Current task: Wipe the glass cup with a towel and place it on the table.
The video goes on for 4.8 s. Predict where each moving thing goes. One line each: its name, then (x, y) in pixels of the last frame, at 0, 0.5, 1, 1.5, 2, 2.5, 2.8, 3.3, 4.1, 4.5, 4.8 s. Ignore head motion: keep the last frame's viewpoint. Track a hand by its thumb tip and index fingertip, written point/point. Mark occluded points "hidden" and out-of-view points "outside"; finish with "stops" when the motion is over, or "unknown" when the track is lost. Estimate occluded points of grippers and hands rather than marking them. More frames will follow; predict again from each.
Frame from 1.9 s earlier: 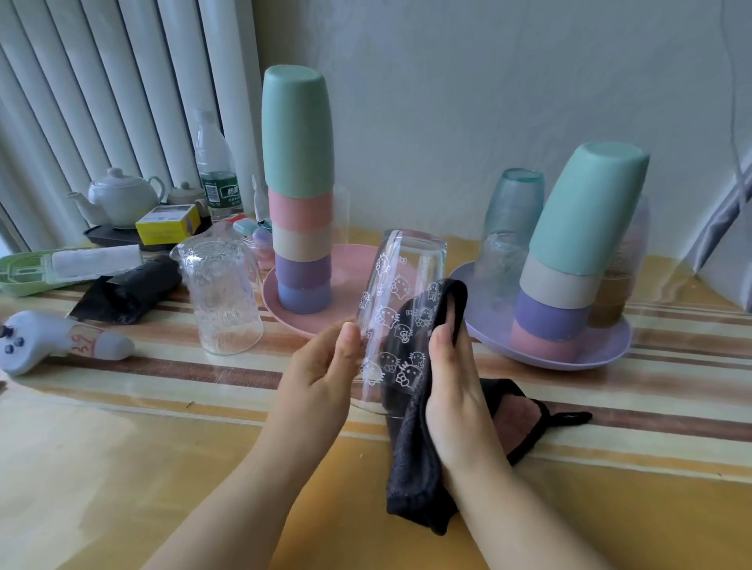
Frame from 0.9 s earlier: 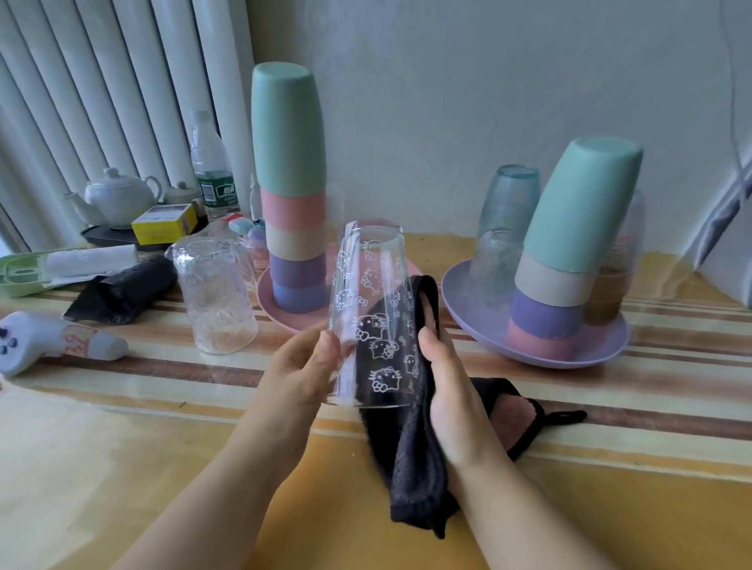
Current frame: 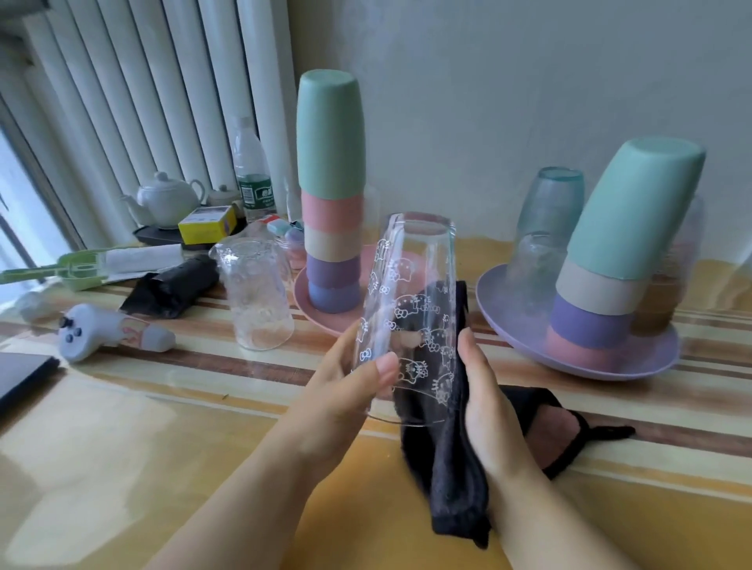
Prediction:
clear glass with white cartoon print: (411, 317) (399, 329) (352, 316) (244, 355) (198, 329) stops
dark gray and pink towel: (449, 435) (441, 441) (454, 447) (448, 451) (449, 444) (459, 439) (466, 430) (462, 433) stops
pink plate: (370, 294) (370, 294) (370, 294) (370, 294) (370, 294) (370, 294) (370, 294) (387, 295) (385, 302) stops
left hand: (402, 377)/(416, 320) (433, 386)/(414, 320) (393, 358)/(355, 304) (290, 398)/(244, 329) (239, 359)/(193, 316) (278, 370)/(257, 349) (355, 328)/(359, 333) (340, 340)/(346, 329) (336, 343)/(327, 334) (312, 335)/(322, 340) (350, 346)/(319, 330)
right hand: (451, 328)/(391, 328) (445, 340)/(434, 302) (408, 361)/(397, 329) (411, 384)/(374, 363) (407, 382)/(374, 358) (432, 374)/(403, 344) (460, 374)/(435, 343) (435, 362)/(437, 342) stops

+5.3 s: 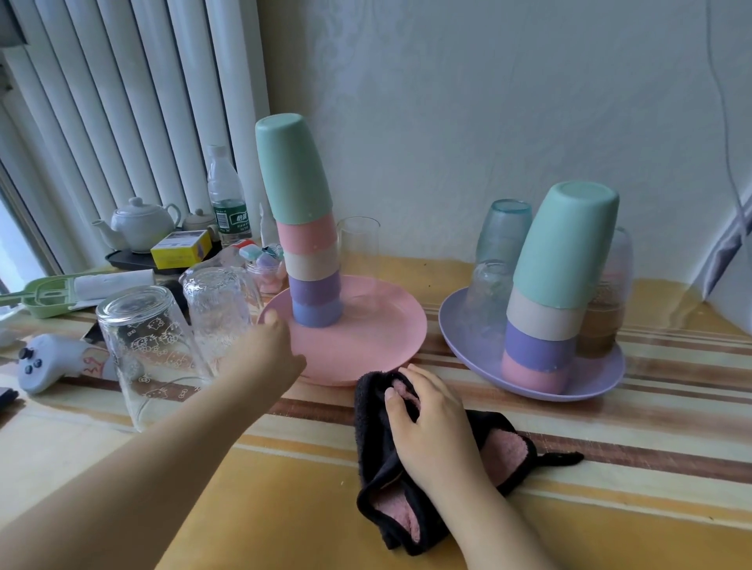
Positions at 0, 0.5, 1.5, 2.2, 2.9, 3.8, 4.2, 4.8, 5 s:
dark gray and pink towel: (411, 461) (413, 459) (418, 462) (419, 418) (416, 450) (421, 435) (416, 443) (408, 457) (391, 453)
tall plain clear glass: (358, 264) (358, 264) (376, 271) (293, 322) (358, 338) (430, 321) (448, 384) (391, 333) (345, 333)
left hand: (293, 352)/(270, 326) (362, 261)/(359, 210) (394, 266)/(349, 237) (310, 288)/(268, 249) (373, 280)/(337, 243) (444, 390)/(407, 329) (441, 448)/(451, 410) (387, 370)/(380, 346) (395, 381)/(370, 356)
right hand: (389, 387)/(394, 359) (397, 392)/(393, 363) (387, 390)/(393, 365) (457, 340)/(459, 322) (424, 330)/(398, 332) (457, 341)/(430, 336) unknown

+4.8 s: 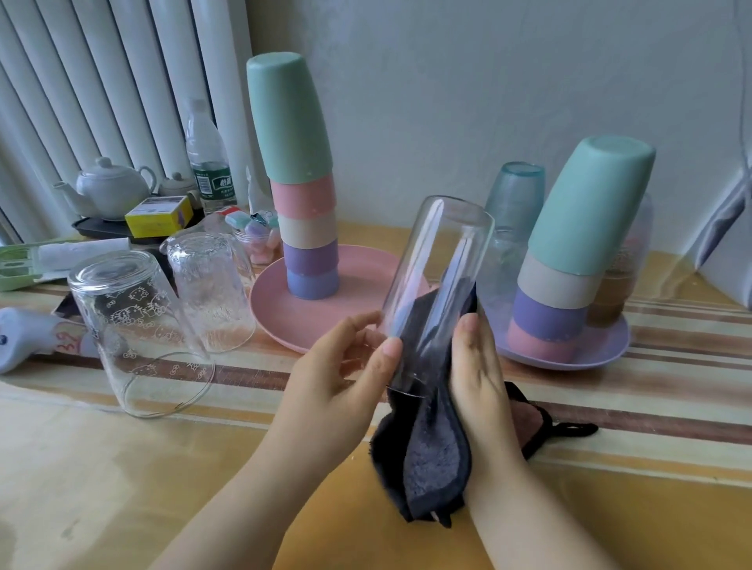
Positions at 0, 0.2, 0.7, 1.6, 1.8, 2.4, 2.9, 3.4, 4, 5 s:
dark gray and pink towel: (428, 429) (409, 426) (366, 417) (421, 410) (442, 443) (443, 414) (430, 424) (421, 424) (441, 432) (445, 431)
tall plain clear glass: (432, 294) (375, 293) (310, 256) (337, 273) (330, 275) (336, 277) (425, 323) (414, 299) (433, 340) (430, 347)
left hand: (407, 339)/(394, 315) (416, 351)/(382, 326) (320, 308)/(357, 345) (325, 327)/(378, 316) (311, 328)/(386, 327) (320, 329)/(381, 313) (402, 386)/(424, 343) (390, 355)/(388, 300) (412, 369)/(431, 331) (413, 373)/(438, 349)
right hand: (458, 311)/(452, 278) (402, 331)/(420, 282) (413, 319)/(376, 296) (431, 308)/(438, 344) (418, 364)/(407, 350) (460, 290)/(470, 345) (484, 299)/(413, 305) (459, 314)/(446, 269) (483, 283)/(444, 274) (492, 298)/(464, 269)

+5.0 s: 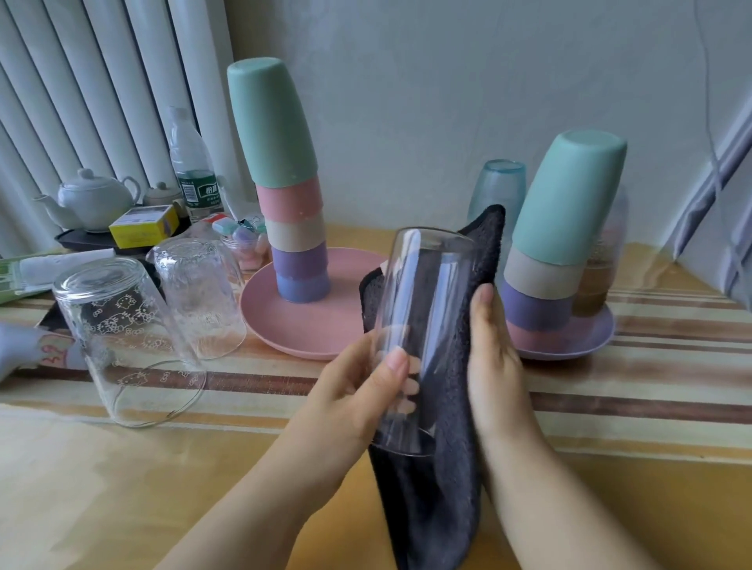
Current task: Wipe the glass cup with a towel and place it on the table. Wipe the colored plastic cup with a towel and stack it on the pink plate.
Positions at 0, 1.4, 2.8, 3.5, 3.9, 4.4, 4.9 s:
dark gray and pink towel: (438, 423) (391, 413) (386, 456) (383, 458) (386, 452) (394, 440) (387, 394)
tall plain clear glass: (419, 338) (368, 298) (227, 350) (225, 336) (227, 330) stops
left hand: (404, 364)/(428, 341) (330, 315)/(369, 314) (279, 368)/(212, 340) (271, 362)/(202, 335) (263, 366)/(187, 344) (311, 177)/(289, 153) (297, 121)/(187, 107)
right hand: (478, 290)/(451, 264) (397, 330)/(411, 270) (358, 368)/(343, 324) (358, 368)/(342, 324) (367, 359)/(351, 317) (395, 341)/(382, 305) (385, 294)/(368, 259)

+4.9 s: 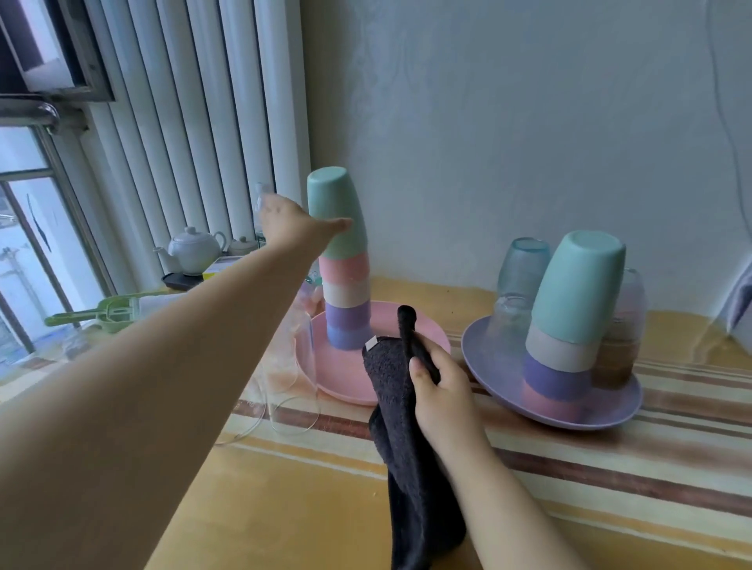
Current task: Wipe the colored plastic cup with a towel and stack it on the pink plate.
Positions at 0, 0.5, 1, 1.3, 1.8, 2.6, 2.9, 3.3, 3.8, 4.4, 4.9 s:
dark gray and pink towel: (409, 444) (400, 435) (401, 443) (425, 433) (465, 396) (443, 513) (444, 494) (443, 500) (463, 522) (442, 501) (498, 529)
mint green plastic cup: (337, 212) (334, 199) (340, 135) (411, 248) (430, 388) (437, 411) (435, 404) (431, 401) (465, 423) (439, 405) (471, 461)
left hand: (354, 216)/(275, 202) (357, 209)/(323, 195) (373, 162)/(331, 130) (440, 287)/(388, 244) (447, 426)/(426, 369) (449, 438)/(437, 384) (435, 401)/(438, 387) (439, 426)/(437, 403) (454, 438)/(478, 444) (448, 436)/(446, 389) (454, 470)/(477, 454)
right hand: (413, 357)/(401, 328) (408, 359)/(400, 332) (413, 364)/(405, 341) (455, 357)/(452, 337) (442, 389)/(466, 334) (490, 411)/(473, 370) (475, 411)/(479, 361) (450, 419)/(474, 359) (504, 395)/(455, 381) (476, 421)/(494, 362) (515, 383)/(480, 388)

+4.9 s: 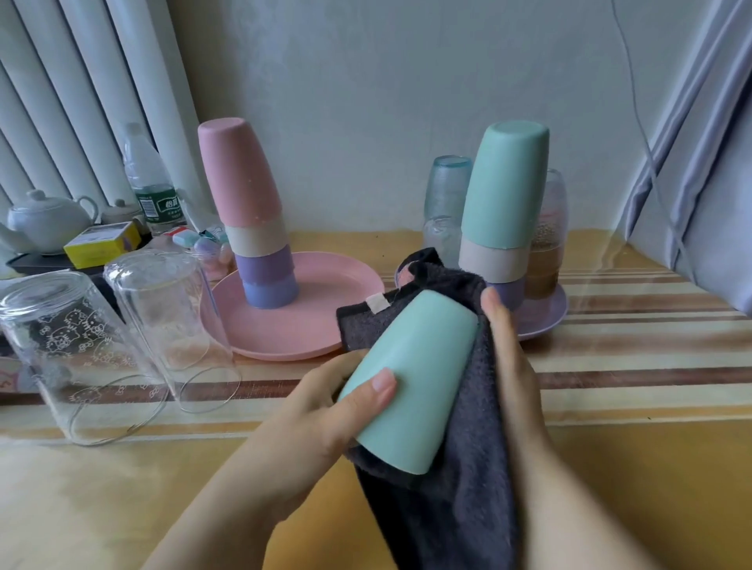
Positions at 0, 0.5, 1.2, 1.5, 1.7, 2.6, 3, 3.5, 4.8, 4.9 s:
dark gray and pink towel: (452, 447) (418, 449) (427, 464) (422, 455) (408, 453) (416, 450) (405, 466) (417, 448) (407, 433) (407, 437)
mint green plastic cup: (414, 380) (395, 336) (390, 346) (393, 342) (369, 336) (376, 341) (333, 334) (335, 328) (336, 268) (336, 268)
left hand: (394, 392)/(420, 373) (356, 324)/(366, 341) (371, 329)/(395, 344) (356, 329)/(375, 355) (388, 358)/(371, 334) (373, 349)/(376, 362) (366, 370)/(341, 319) (373, 352)/(324, 317) (304, 271)/(275, 266) (287, 252)/(241, 250)
right hand: (453, 283)/(416, 299) (445, 308)/(447, 271) (423, 316)/(400, 333) (434, 308)/(426, 277) (407, 328)/(404, 285) (411, 314)/(408, 276) (378, 342)/(356, 329) (461, 361)/(419, 330) (433, 362)/(408, 346) (427, 365)/(399, 348)

